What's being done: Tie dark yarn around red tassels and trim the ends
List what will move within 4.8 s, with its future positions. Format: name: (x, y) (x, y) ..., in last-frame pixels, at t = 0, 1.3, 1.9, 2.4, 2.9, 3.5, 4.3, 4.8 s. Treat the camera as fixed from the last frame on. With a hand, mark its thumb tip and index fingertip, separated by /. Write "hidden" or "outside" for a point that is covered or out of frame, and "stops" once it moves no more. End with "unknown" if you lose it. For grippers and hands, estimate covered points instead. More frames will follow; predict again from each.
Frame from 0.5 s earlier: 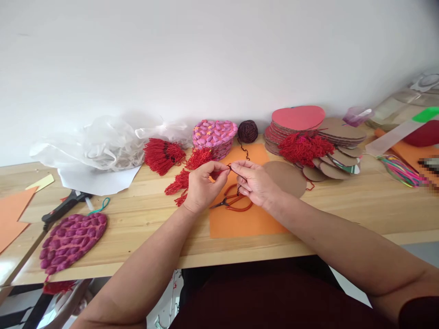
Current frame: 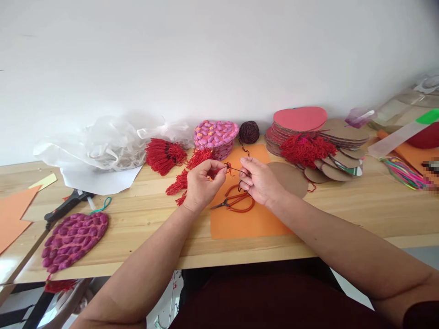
dark yarn strand: (235, 170) (229, 176) (227, 171) (230, 170) (231, 171) (226, 174) (230, 178) (228, 173)
right hand: (239, 157)/(246, 164) (228, 179)/(231, 175) (225, 173)/(229, 175) (230, 167)/(232, 172) (230, 168)/(235, 171) (223, 179)/(230, 181) (234, 176)/(236, 183) (228, 177)/(233, 173)

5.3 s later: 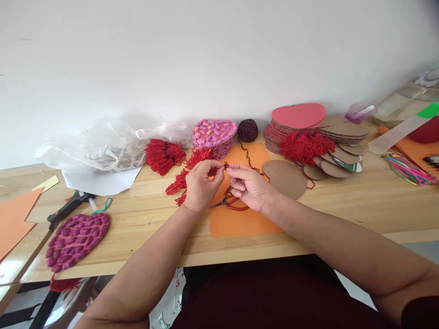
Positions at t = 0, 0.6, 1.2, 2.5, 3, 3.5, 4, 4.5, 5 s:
left hand: (219, 169)/(221, 168) (219, 170)/(222, 169) (216, 169)/(219, 168) (227, 171)/(226, 169) (233, 174)/(228, 172) (230, 171)/(227, 170) (224, 165)/(221, 165) (224, 163)/(221, 167) (222, 162)/(220, 166)
right hand: (226, 170)/(230, 169) (227, 166)/(233, 170) (223, 180)/(225, 183) (229, 164)/(233, 165) (226, 165)/(231, 168) (232, 161)/(236, 165) (224, 171)/(229, 169) (224, 170)/(230, 169) (232, 173)/(226, 173)

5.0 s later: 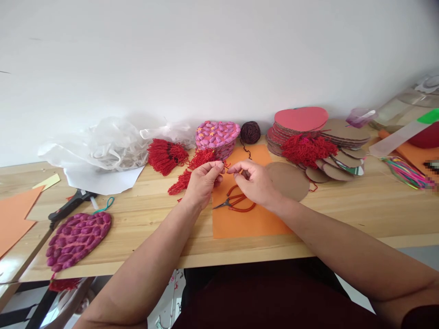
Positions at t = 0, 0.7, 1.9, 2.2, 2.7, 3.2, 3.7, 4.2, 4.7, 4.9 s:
left hand: (227, 163)/(223, 167) (233, 168)/(228, 168) (230, 167)/(223, 168) (230, 168)/(224, 170) (227, 166)/(223, 169) (228, 167)/(225, 169) (227, 168)/(223, 171) (226, 168)/(221, 169) (228, 171)/(227, 170) (228, 172)/(229, 171)
right hand: (236, 174)/(229, 174) (229, 171)/(232, 173) (229, 172)/(233, 174) (229, 174)/(233, 174) (227, 174)/(227, 171) (229, 172)/(229, 177) (227, 175)/(228, 177) (225, 175)/(229, 177) (231, 171)/(234, 170) (232, 171)/(235, 169)

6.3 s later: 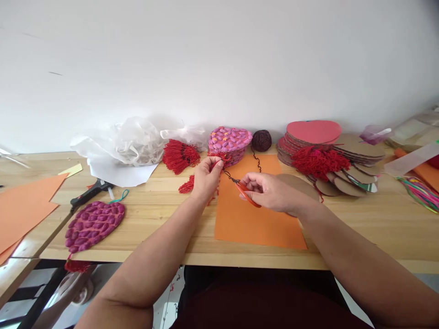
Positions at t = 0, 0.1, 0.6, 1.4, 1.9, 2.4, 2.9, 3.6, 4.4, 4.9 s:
red-handled scissors: (247, 193) (248, 189) (252, 183) (255, 185) (255, 186) (257, 185) (252, 188) (253, 184) stops
dark yarn strand: (230, 176) (232, 178) (234, 181) (237, 186) (237, 187) (238, 188) (238, 183) (235, 186) (236, 188) (236, 189)
short piece of red yarn: (224, 162) (225, 161) (228, 163) (233, 168) (234, 171) (235, 170) (231, 168) stops
left hand: (224, 161)/(221, 163) (227, 161)/(222, 164) (230, 167)/(225, 168) (236, 173)/(232, 174) (236, 176)/(232, 176) (237, 174)/(232, 177) (236, 170)/(229, 171) stops
right hand: (240, 192)/(244, 192) (238, 192)/(247, 190) (243, 191)/(255, 192) (241, 187)/(254, 191) (243, 190)/(250, 191) (242, 189)/(257, 189) (238, 191)/(253, 192) (240, 186)/(256, 189) (243, 188)/(253, 191) (244, 191)/(254, 192)

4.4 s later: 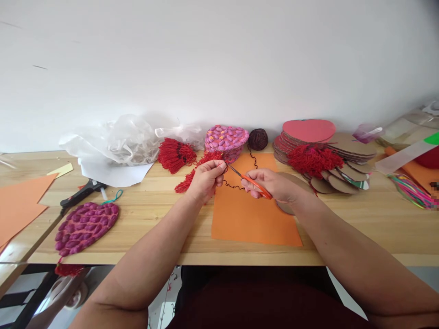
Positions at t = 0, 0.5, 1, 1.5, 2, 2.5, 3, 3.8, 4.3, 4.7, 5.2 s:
red-handled scissors: (252, 183) (253, 183) (253, 184) (253, 185) (247, 199) (243, 211) stops
dark yarn strand: (233, 186) (233, 188) (233, 190) (234, 191) (230, 187) (233, 182) (253, 181) (257, 167) (257, 167) (257, 167) (257, 179)
short piece of red yarn: (227, 164) (228, 166) (229, 167) (232, 169) (229, 167) (231, 166) (228, 164) (239, 169) (238, 170) (240, 170) (240, 174)
left hand: (230, 164)/(224, 168) (230, 167)/(225, 170) (232, 170)/(226, 172) (236, 172)/(230, 173) (234, 169)/(227, 172) (234, 167)/(229, 170) (230, 164)/(225, 166) (243, 175)/(241, 175) (241, 173)/(236, 173) (238, 171)/(233, 173) (236, 175)/(234, 175)
right hand: (240, 187)/(250, 189) (241, 190)/(250, 191) (240, 192)/(250, 193) (237, 187)/(250, 191) (235, 205)/(252, 201) (239, 189)/(237, 180) (251, 165)/(250, 170) (231, 187)/(234, 187) (232, 184)/(235, 193) (235, 180)/(237, 169) (253, 164)/(253, 166)

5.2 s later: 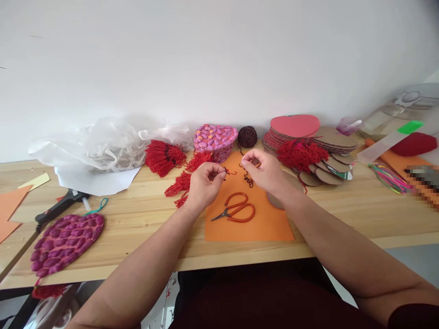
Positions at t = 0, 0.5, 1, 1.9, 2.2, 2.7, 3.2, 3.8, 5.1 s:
dark yarn strand: (247, 177) (231, 176) (231, 178) (242, 181) (240, 179) (240, 181) (239, 180) (245, 159) (245, 159)
short piece of red yarn: (230, 173) (229, 175) (230, 176) (235, 184) (231, 183) (230, 186) (229, 183) (225, 181) (225, 179)
left hand: (226, 175)/(225, 174) (226, 178)/(230, 179) (229, 181)/(231, 183) (233, 184)/(232, 187) (231, 185)/(234, 180) (233, 180)/(231, 182) (231, 178)/(229, 180) (223, 175)/(224, 179) (228, 175)/(223, 178)
right hand: (242, 162)/(243, 164) (231, 175)/(232, 175) (230, 178)/(235, 178) (243, 158)/(252, 158) (244, 159)/(251, 159) (241, 164)/(247, 164) (237, 164)/(243, 166) (229, 182)/(231, 184) (235, 177)/(233, 180)

